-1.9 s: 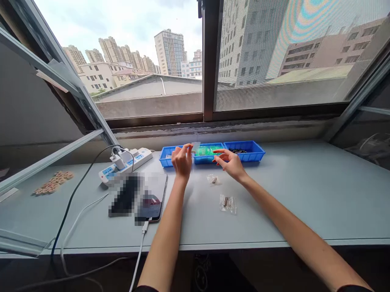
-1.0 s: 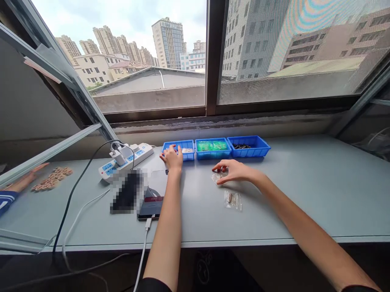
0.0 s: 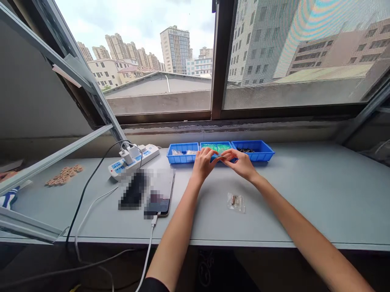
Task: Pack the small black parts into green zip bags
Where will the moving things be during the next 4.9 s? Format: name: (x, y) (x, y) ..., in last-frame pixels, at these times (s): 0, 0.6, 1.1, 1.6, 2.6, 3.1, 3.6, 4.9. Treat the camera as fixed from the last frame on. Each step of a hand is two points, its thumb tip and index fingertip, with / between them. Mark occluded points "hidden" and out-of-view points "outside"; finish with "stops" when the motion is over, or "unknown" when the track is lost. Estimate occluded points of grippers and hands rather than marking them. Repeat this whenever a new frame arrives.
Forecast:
small clear zip bag with parts: (218, 157) (220, 153) (193, 147) (172, 150) hidden hidden hidden hidden
small clear zip bag with brass parts: (236, 202) (236, 202) (236, 202) (236, 202) (224, 183) (219, 176) (218, 157) (172, 151)
left hand: (219, 157)/(217, 156) (221, 153)/(217, 154) (190, 146)/(191, 147) (174, 149)/(175, 148) (205, 152)/(209, 149) (212, 157)/(215, 157) (219, 157)/(218, 154) (172, 151)/(173, 146)
right hand: (220, 159)/(220, 157) (224, 152)/(223, 149) (221, 160)/(217, 155) (221, 165)/(217, 165) (221, 184)/(220, 179) (214, 175)/(214, 169) (221, 158)/(221, 157) (221, 164)/(217, 161)

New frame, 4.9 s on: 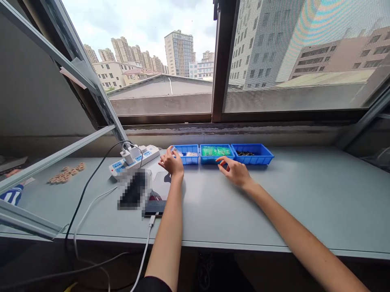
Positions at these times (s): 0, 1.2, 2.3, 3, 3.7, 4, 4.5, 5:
left hand: (172, 152)/(173, 147) (219, 159)/(218, 163) (217, 164)/(214, 167) (225, 170)/(225, 170) (230, 170)/(227, 171) stops
right hand: (220, 166)/(217, 163) (221, 171)/(218, 172) (220, 169)/(216, 164) (236, 171)/(230, 168) (239, 169)/(233, 164) stops

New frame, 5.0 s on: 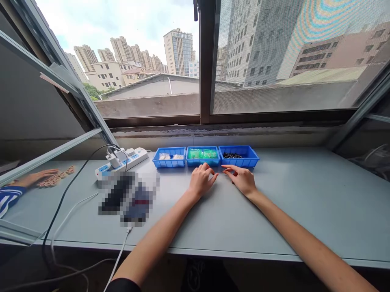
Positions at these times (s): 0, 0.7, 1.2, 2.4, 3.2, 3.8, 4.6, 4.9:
dark blue plastic bin: (238, 157) (237, 157) (238, 161) (247, 191) (254, 194) (252, 191) (238, 187) (237, 185)
pile of small black parts: (232, 156) (231, 157) (231, 158) (245, 193) (248, 192) (246, 196) hidden hidden
left hand: (217, 174)/(213, 175) (215, 178)/(212, 177) (215, 177)/(214, 171) (246, 197)/(249, 191) (245, 203)/(252, 186) (248, 210)/(249, 183) (241, 202)/(243, 185) (242, 200)/(242, 184)
right hand: (225, 172)/(221, 167) (236, 160)/(238, 158) (234, 167)/(238, 164) (255, 204)/(262, 203) (249, 207)/(275, 198) (241, 210)/(288, 204) (235, 206)/(254, 190) (238, 207)/(250, 189)

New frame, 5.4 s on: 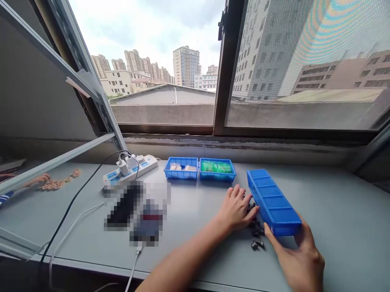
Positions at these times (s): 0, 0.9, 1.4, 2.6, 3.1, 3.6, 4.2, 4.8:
dark blue plastic bin: (272, 201) (274, 195) (287, 178) (259, 170) (256, 169) stops
pile of small black parts: (255, 221) (253, 217) (252, 217) (253, 212) (252, 211) (252, 209) (249, 212) (249, 212)
left hand: (260, 210)/(251, 199) (260, 216)/(242, 189) (261, 252)/(251, 191) (262, 235)/(244, 190) (262, 232)/(243, 189) (261, 226)/(243, 190) (241, 192)/(238, 180) (225, 185)/(221, 172)
right hand: (267, 219)/(289, 210) (277, 217)/(290, 201) (298, 181)/(308, 173) (268, 170)/(273, 167) (266, 172)/(267, 169) (267, 172)/(265, 169) (267, 178)/(267, 170) (264, 177)/(260, 172)

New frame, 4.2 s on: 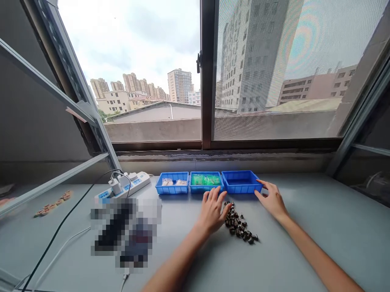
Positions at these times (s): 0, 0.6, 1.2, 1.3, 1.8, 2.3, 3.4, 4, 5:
blue plastic bin: (206, 182) (206, 182) (206, 182) (206, 182) (206, 182) (206, 182) (206, 182) (205, 188) (226, 191)
bunch of green zip bags: (206, 179) (206, 179) (206, 179) (206, 179) (206, 179) (206, 179) (206, 179) (205, 185) (224, 190)
left hand: (230, 205)/(227, 193) (216, 199)/(211, 186) (217, 200)/(212, 186) (217, 200)/(212, 186) (218, 200)/(212, 186) (218, 202)/(212, 186) (217, 202)/(212, 186) (209, 199)/(212, 191) (221, 203)/(227, 203)
right hand: (256, 189)/(255, 180) (252, 188)/(248, 183) (254, 189)/(248, 183) (254, 189)/(249, 183) (254, 190)/(249, 184) (254, 191)/(250, 184) (253, 191)/(248, 184) (253, 190)/(248, 184) (243, 188)/(236, 184)

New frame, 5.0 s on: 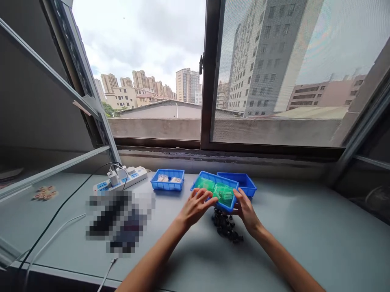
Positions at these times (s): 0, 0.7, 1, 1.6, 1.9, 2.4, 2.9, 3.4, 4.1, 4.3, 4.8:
blue plastic bin: (215, 191) (210, 199) (207, 201) (227, 181) (230, 183) (216, 185) (202, 182) stops
bunch of green zip bags: (215, 191) (203, 207) (198, 212) (202, 222) stops
left hand: (211, 203)/(217, 203) (190, 181)/(195, 193) (183, 181)/(191, 191) (195, 186)/(195, 195) (203, 191)/(204, 184) (203, 193)/(205, 193) (197, 187)/(198, 181) (203, 190)/(204, 185) (205, 193)/(205, 189) (204, 191)/(204, 188) (191, 181)/(195, 180)
right hand: (232, 189)/(228, 186) (213, 221)/(214, 202) (212, 223)/(212, 207) (232, 194)/(243, 183) (239, 187)/(245, 180) (237, 186)/(234, 177) (237, 195)/(233, 186) (238, 196)/(232, 185) (214, 211)/(208, 201) (215, 212)/(208, 205) (232, 195)/(231, 185)

